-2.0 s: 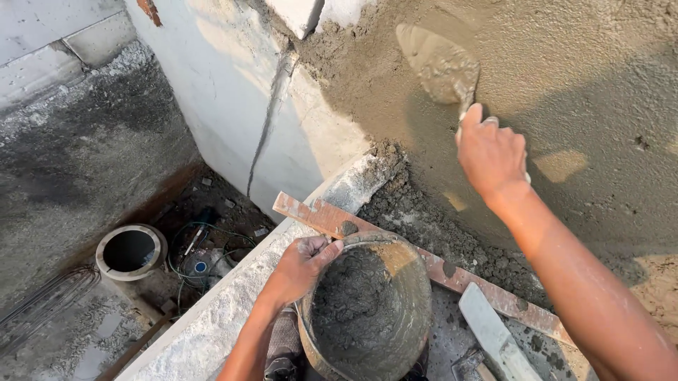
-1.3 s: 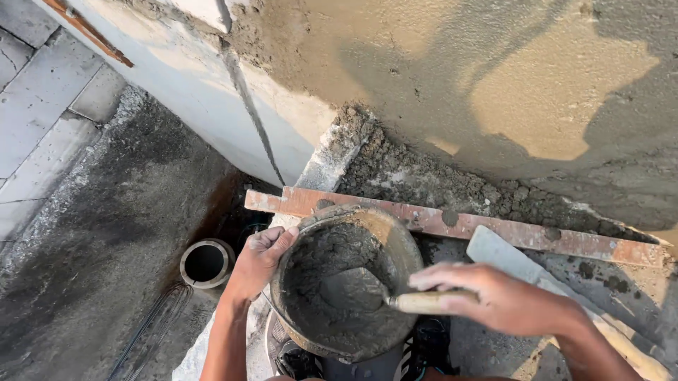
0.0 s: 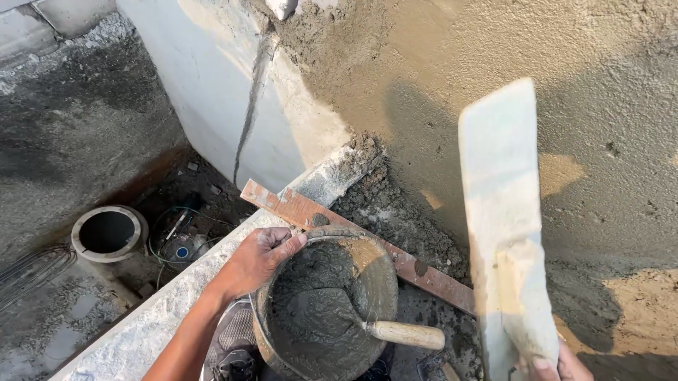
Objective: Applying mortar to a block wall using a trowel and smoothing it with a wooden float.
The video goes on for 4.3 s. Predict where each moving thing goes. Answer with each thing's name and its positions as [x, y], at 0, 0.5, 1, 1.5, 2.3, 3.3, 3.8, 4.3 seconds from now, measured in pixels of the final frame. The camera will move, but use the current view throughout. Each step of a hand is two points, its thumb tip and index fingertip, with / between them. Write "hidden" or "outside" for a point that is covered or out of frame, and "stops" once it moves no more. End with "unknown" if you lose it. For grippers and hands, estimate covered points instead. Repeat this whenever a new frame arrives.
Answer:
round mortar bucket: [326, 305] [329, 298] [342, 284] [328, 280] [322, 277] [323, 282] [332, 277] [364, 279]
long pale plastering float: [511, 254] [588, 117] [543, 92] [531, 86] [468, 51] [463, 61] [483, 60] [499, 56]
left hand: [304, 238]/[292, 259] [317, 243]/[304, 266] [319, 240]/[308, 264] [317, 238]/[306, 264] [312, 231]/[297, 255] [315, 237]/[324, 239] [320, 237]/[318, 255] [318, 238]/[297, 261]
right hand: [538, 352]/[535, 329] [564, 151]/[587, 145] [504, 128]/[558, 105] [530, 108]/[525, 114] [421, 79]/[471, 60] [419, 95]/[467, 76] [441, 85]/[489, 62] [430, 72]/[478, 63]

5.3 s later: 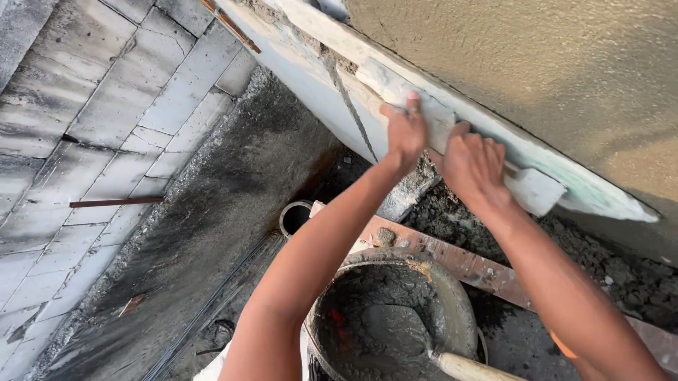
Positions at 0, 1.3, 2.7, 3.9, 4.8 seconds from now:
long pale plastering float: [456, 122] [466, 68] [627, 144] outside [654, 208]
left hand: [415, 90]/[407, 108] [392, 7]/[372, 29] outside/[627, 254] outside [653, 215]/[608, 204]
right hand: [433, 156]/[462, 140] [416, 111]/[454, 98] [623, 296]/[663, 293] outside [616, 270]/outside

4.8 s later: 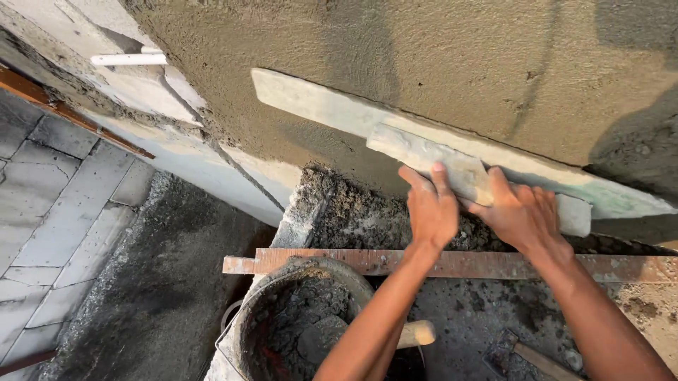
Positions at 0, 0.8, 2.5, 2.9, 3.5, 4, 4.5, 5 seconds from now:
long pale plastering float: [456, 157] [406, 128] [648, 369] [623, 177] [482, 203] [628, 189] [645, 159] [608, 176]
left hand: [440, 162]/[424, 166] [362, 137]/[358, 140] [309, 187]/[298, 204] [310, 238]/[271, 245] [179, 283]/[146, 323] [185, 260]/[143, 292] [306, 287]/[247, 293] [278, 269]/[226, 286]
right hand: [470, 211]/[495, 177] [414, 176]/[438, 137] outside [569, 197]/[607, 187] [499, 234]/[509, 223] [612, 242]/[618, 242] [603, 145]/[612, 161] [578, 177]/[600, 182]

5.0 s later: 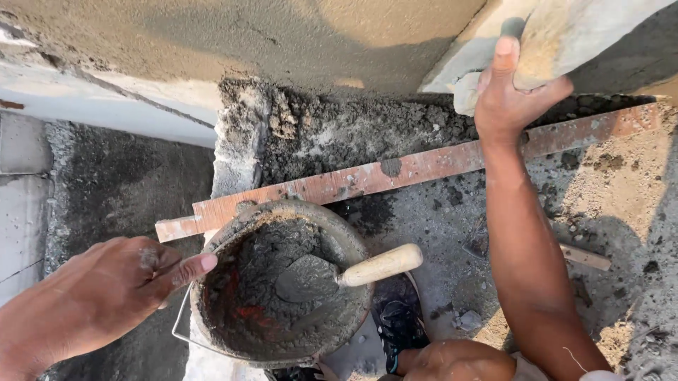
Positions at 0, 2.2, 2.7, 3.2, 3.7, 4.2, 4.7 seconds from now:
pointed steel trowel with wooden handle: [335, 279] [335, 279] [348, 273] [355, 233] [467, 136] [462, 133] [412, 124]
round mortar bucket: [282, 282] [269, 271] [314, 277] [299, 272] [286, 287] [281, 297] [278, 292]
long pale plastering float: [546, 34] hidden [545, 244] stops
left hand: [209, 264]/[149, 308] [170, 273]/[185, 292] [232, 279]/[234, 305] [223, 267]/[226, 291] [188, 294]/[201, 316] [180, 302]/[202, 320] [175, 296]/[205, 301]

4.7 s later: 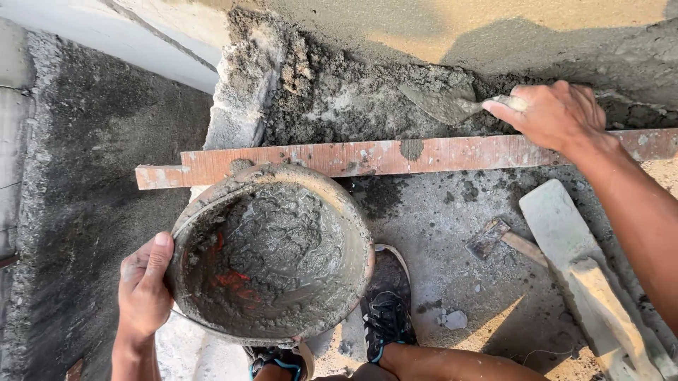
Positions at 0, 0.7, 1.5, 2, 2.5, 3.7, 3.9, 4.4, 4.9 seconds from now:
pointed steel trowel with wooden handle: [464, 106] [332, 144] outside hidden hidden hidden outside [325, 238] [330, 257]
round mortar bucket: [271, 254] [267, 254] [247, 275] [252, 274] [265, 263] [267, 259] [261, 243] [237, 258] [219, 258]
left hand: [161, 237]/[192, 249] [176, 226]/[209, 233] [164, 240]/[200, 237] [169, 240]/[206, 236] [180, 233]/[210, 229] [183, 224]/[213, 229] [174, 212]/[205, 215] [184, 228]/[196, 247] [151, 225]/[177, 236]
right hand: [491, 114]/[514, 105] [436, 172]/[465, 127] [307, 53]/outside outside outside outside [583, 164]/[608, 166] [384, 270]/[403, 256] [370, 270]/[383, 247]

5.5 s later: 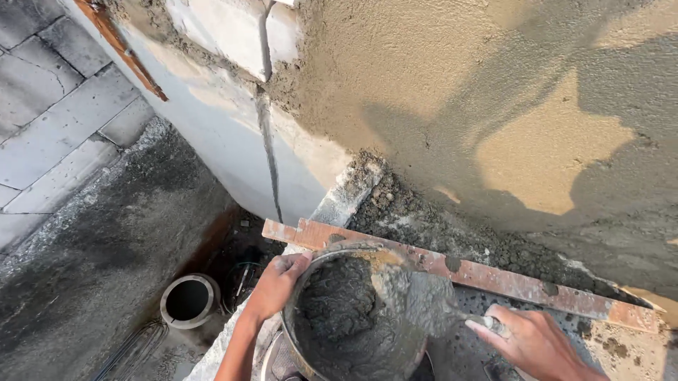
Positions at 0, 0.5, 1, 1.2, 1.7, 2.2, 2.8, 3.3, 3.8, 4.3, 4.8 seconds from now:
pointed steel trowel with wooden handle: [445, 308] [509, 228] outside [523, 65] [638, 80] [591, 74] [528, 253] [370, 344] [410, 332] [500, 305] outside
round mortar bucket: [355, 313] [341, 317] [338, 317] [345, 315] [351, 314] [343, 325] [343, 333] [354, 320] [328, 328] [337, 313] [337, 309]
left hand: [308, 257]/[312, 270] [289, 264]/[300, 278] [286, 265]/[296, 274] [289, 262]/[298, 272] [289, 265]/[294, 269] [291, 269]/[299, 280] [305, 269]/[303, 292] [320, 269]/[316, 286] [273, 264]/[279, 283] [286, 261]/[296, 271] [284, 258]/[294, 264]
right hand: [476, 332]/[490, 321] [589, 251]/[590, 282] [628, 220]/[639, 211] [476, 134]/[506, 122] [574, 143]/[596, 149] [579, 133]/[582, 153] [542, 308]/[552, 302] [393, 373]/[395, 350] [440, 360]/[454, 344] [552, 354]/[575, 333] outside

